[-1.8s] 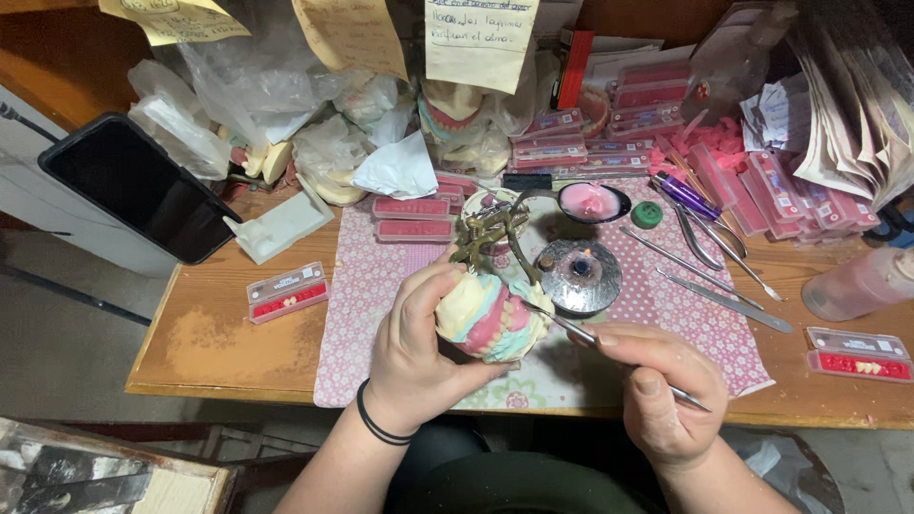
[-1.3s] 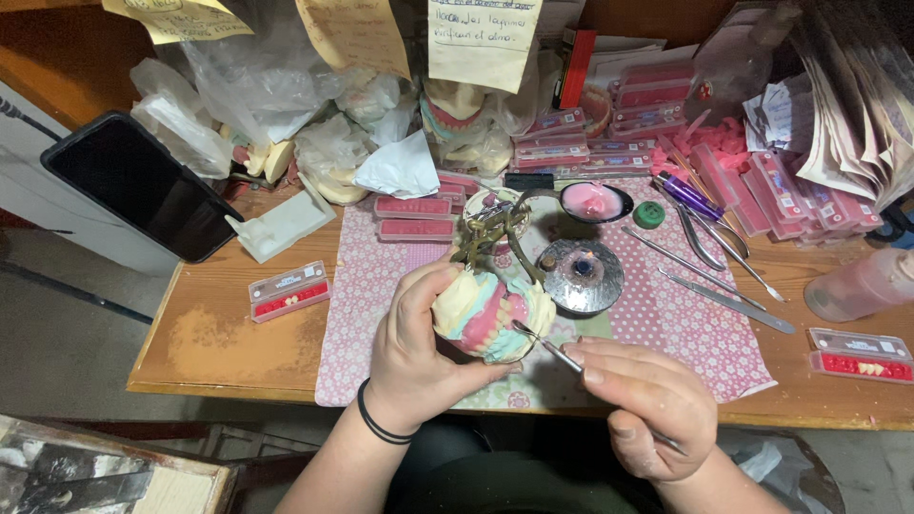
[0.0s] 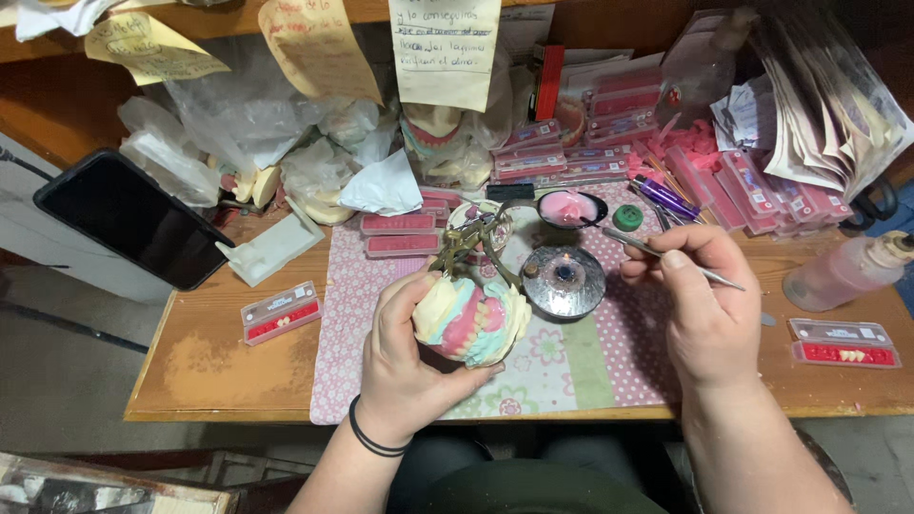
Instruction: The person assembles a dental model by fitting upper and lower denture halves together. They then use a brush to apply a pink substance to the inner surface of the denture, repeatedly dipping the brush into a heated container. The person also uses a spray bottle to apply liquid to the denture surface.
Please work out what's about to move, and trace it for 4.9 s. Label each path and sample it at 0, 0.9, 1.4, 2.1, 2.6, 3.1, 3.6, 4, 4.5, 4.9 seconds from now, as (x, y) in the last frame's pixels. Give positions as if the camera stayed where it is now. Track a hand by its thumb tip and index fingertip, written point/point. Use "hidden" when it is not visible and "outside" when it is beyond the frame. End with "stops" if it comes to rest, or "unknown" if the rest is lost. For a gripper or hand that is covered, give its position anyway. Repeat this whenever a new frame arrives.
upper denture cast with hinge arm: (447, 313) (412, 296) (448, 305) (478, 306) (489, 310) (499, 304) (503, 312) (505, 311) stops
lower denture cast with articulator frame: (496, 327) (441, 348) (427, 365) (434, 333) (441, 330) (451, 316) (455, 320) (458, 319) stops
slim metal wax tool: (661, 256) (673, 276) (649, 268) (647, 268) (649, 268) (653, 271) (652, 272) (648, 272) (598, 310) (590, 316)
left hand: (494, 363)/(426, 284) (435, 397)/(389, 274) (400, 393)/(409, 274) (398, 326)/(434, 285) (403, 317)/(442, 286) (418, 297)/(466, 289) (423, 300)/(463, 290) (424, 300)/(459, 290) (429, 302)/(456, 293) (430, 305)/(456, 290)
right hand: (668, 252)/(657, 246) (673, 275)/(656, 266) (669, 252)/(637, 257) (672, 252)/(643, 260) (675, 252)/(647, 261) (676, 252)/(648, 261) (676, 253)/(648, 264) (671, 253)/(646, 263) (631, 302)/(602, 304) (617, 317)/(592, 313)

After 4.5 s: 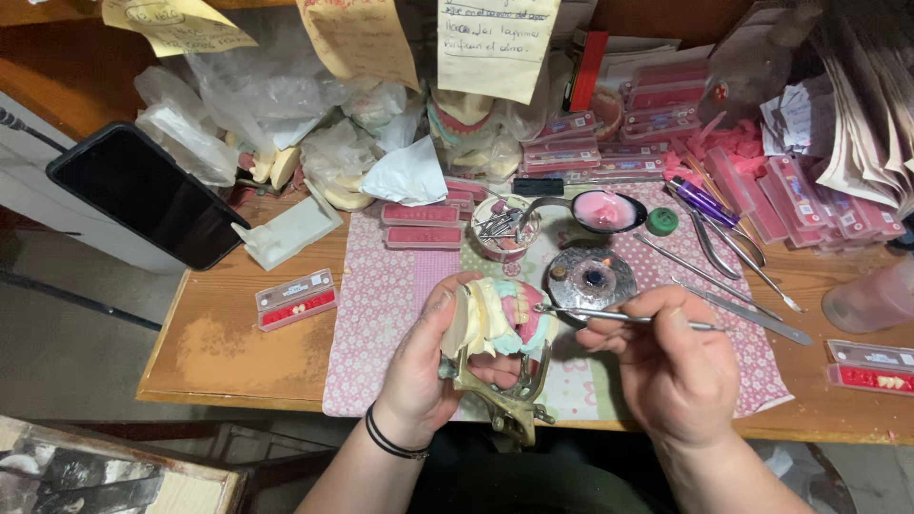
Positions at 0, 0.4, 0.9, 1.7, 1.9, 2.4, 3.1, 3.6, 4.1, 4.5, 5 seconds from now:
slim metal wax tool: (630, 317) (623, 325) (699, 268) (682, 238) (683, 240) (682, 283) (616, 311) (615, 318) (614, 316) (652, 302) (700, 239)
right hand: (667, 311)/(634, 311) (654, 329)/(625, 321) (720, 257)/(684, 259) (715, 228)/(680, 227) (719, 232)/(683, 231) (712, 271)/(678, 272) (654, 302)/(623, 302) (651, 306)/(621, 308) (646, 313)/(619, 307) (672, 304)/(641, 290) (726, 224)/(687, 222)

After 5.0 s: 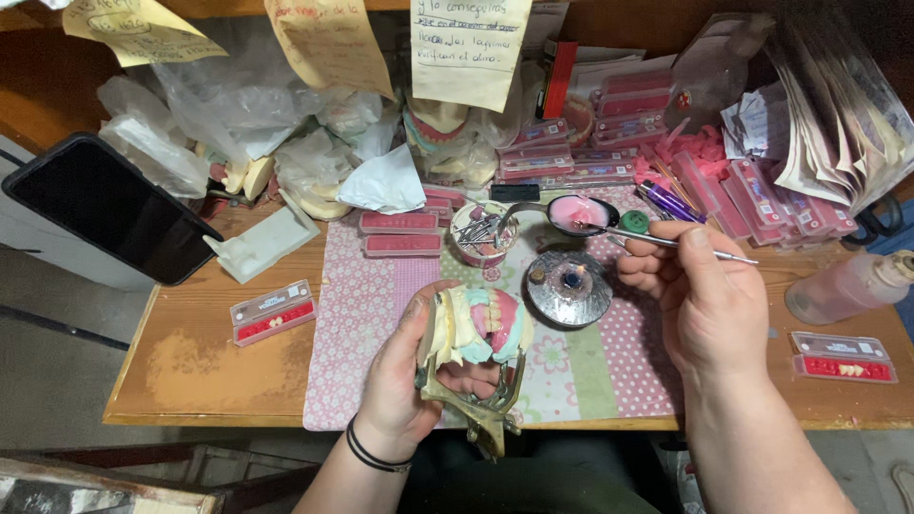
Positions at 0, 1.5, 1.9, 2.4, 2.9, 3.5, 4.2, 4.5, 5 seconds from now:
slim metal wax tool: (668, 243) (656, 245) (653, 277) (598, 333) (598, 332) (594, 318) (594, 336) (596, 315) (597, 325)
right hand: (692, 228)/(656, 226) (691, 237)/(651, 235) (682, 265)/(650, 268) (638, 324)/(601, 322) (632, 330)/(600, 323) (627, 317)/(587, 310) (631, 327)/(594, 327) (630, 307)/(590, 305) (634, 323)/(588, 317)

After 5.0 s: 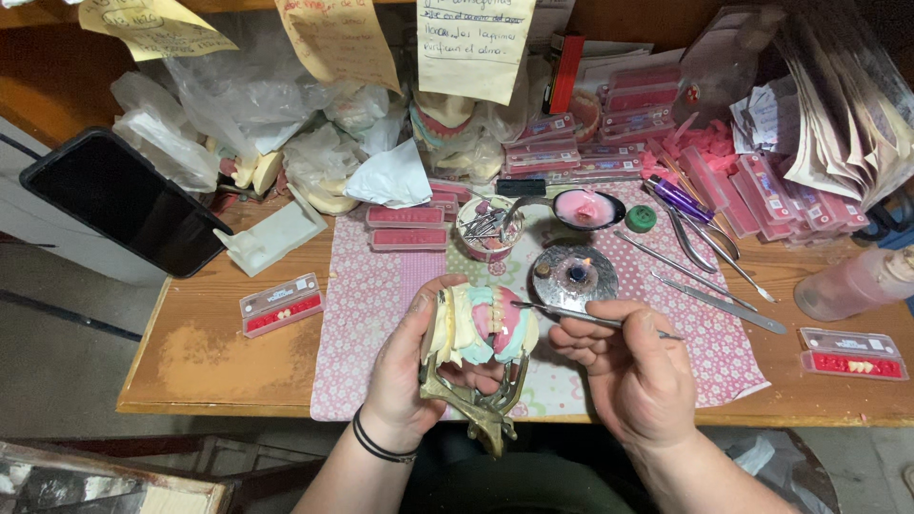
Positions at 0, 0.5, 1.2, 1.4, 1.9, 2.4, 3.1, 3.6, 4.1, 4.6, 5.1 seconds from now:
upper denture cast with hinge arm: (513, 323) (511, 320) (508, 318) (508, 319) (509, 316) (509, 316) (511, 317) (513, 315) (473, 290) (454, 324) (448, 340)
lower denture cast with articulator frame: (461, 327) (459, 326) (456, 323) (456, 325) (455, 322) (457, 324) (460, 325) (464, 325) (446, 341) (469, 391) (467, 405)
slim metal wax tool: (601, 320) (716, 254) (740, 251) (686, 292) (661, 294) stops
left hand: (429, 299)/(464, 287) (428, 299)/(463, 287) (426, 295)/(461, 283) (426, 296)/(461, 284) (425, 293)/(460, 285) (427, 295)/(460, 284) (429, 296)/(463, 283) (429, 300)/(458, 280) (398, 369)/(411, 275) (473, 439)/(426, 283) (473, 437)/(432, 308)
right hand: (638, 318)/(592, 312) (728, 242)/(699, 239) (753, 251)/(716, 237) (678, 313)/(674, 274) (663, 304)/(655, 290) (671, 302)/(676, 280) (685, 298)/(686, 283) (693, 298)/(691, 285) (464, 446)/(516, 284) (468, 430)/(481, 306) (472, 431)/(468, 315)

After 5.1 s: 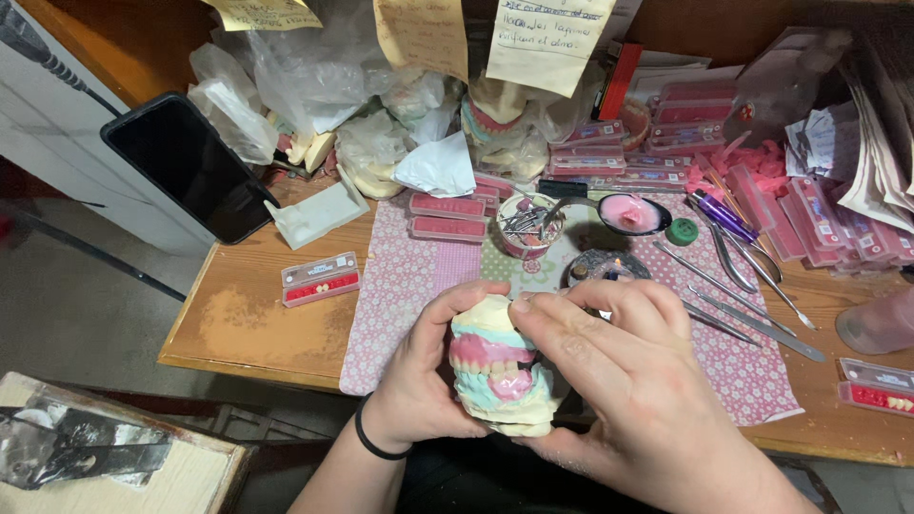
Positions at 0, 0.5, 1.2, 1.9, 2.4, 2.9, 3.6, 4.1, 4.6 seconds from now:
upper denture cast with hinge arm: (491, 331) (497, 325) (472, 305) (467, 297) (472, 300) stops
lower denture cast with articulator frame: (506, 397) (511, 390) (499, 354) (480, 349) stops
left hand: (505, 430)/(477, 299) (519, 423)/(488, 297) (519, 383)/(456, 277) (500, 367)/(443, 271) (503, 373)/(450, 276) (505, 375)/(453, 272) stops
right hand: (508, 423)/(517, 308) (509, 425)/(516, 305) (533, 372)/(583, 330) (514, 360)/(517, 329) (511, 367)/(525, 320) (507, 372)/(516, 319) (510, 368)/(515, 320) (509, 369)/(514, 320) (512, 368)/(536, 322)

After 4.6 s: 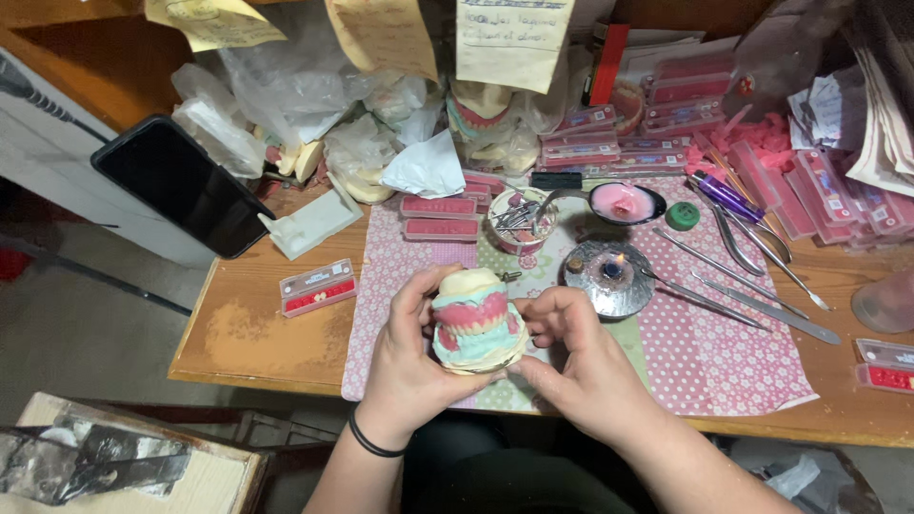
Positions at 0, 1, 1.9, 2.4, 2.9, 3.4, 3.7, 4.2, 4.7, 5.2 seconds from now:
upper denture cast with hinge arm: (470, 298) (477, 293) (471, 298) (471, 300) (425, 268) (427, 318) (415, 341) (204, 358) (200, 362) (422, 351)
lower denture cast with articulator frame: (481, 347) (477, 345) (477, 345) (478, 350) (483, 362) (491, 397) (499, 402) (455, 363) (378, 308) (345, 316)
left hand: (508, 372)/(444, 273) (311, 309)/(308, 304) (351, 301)/(346, 290) (453, 300)/(500, 277) (384, 228)/(458, 247) (363, 282)/(458, 275) (342, 322)/(464, 296) (125, 379)/(204, 337) (134, 407)/(212, 318) (412, 413)/(384, 330)
right hand: (511, 364)/(533, 317) (514, 367)/(533, 295) (506, 371)/(525, 292) (486, 368)/(505, 299) (501, 397)/(503, 300) (506, 282)/(467, 298) (504, 285)/(465, 315) (473, 262)/(461, 275) (395, 214)/(390, 227) (458, 411)/(450, 301)

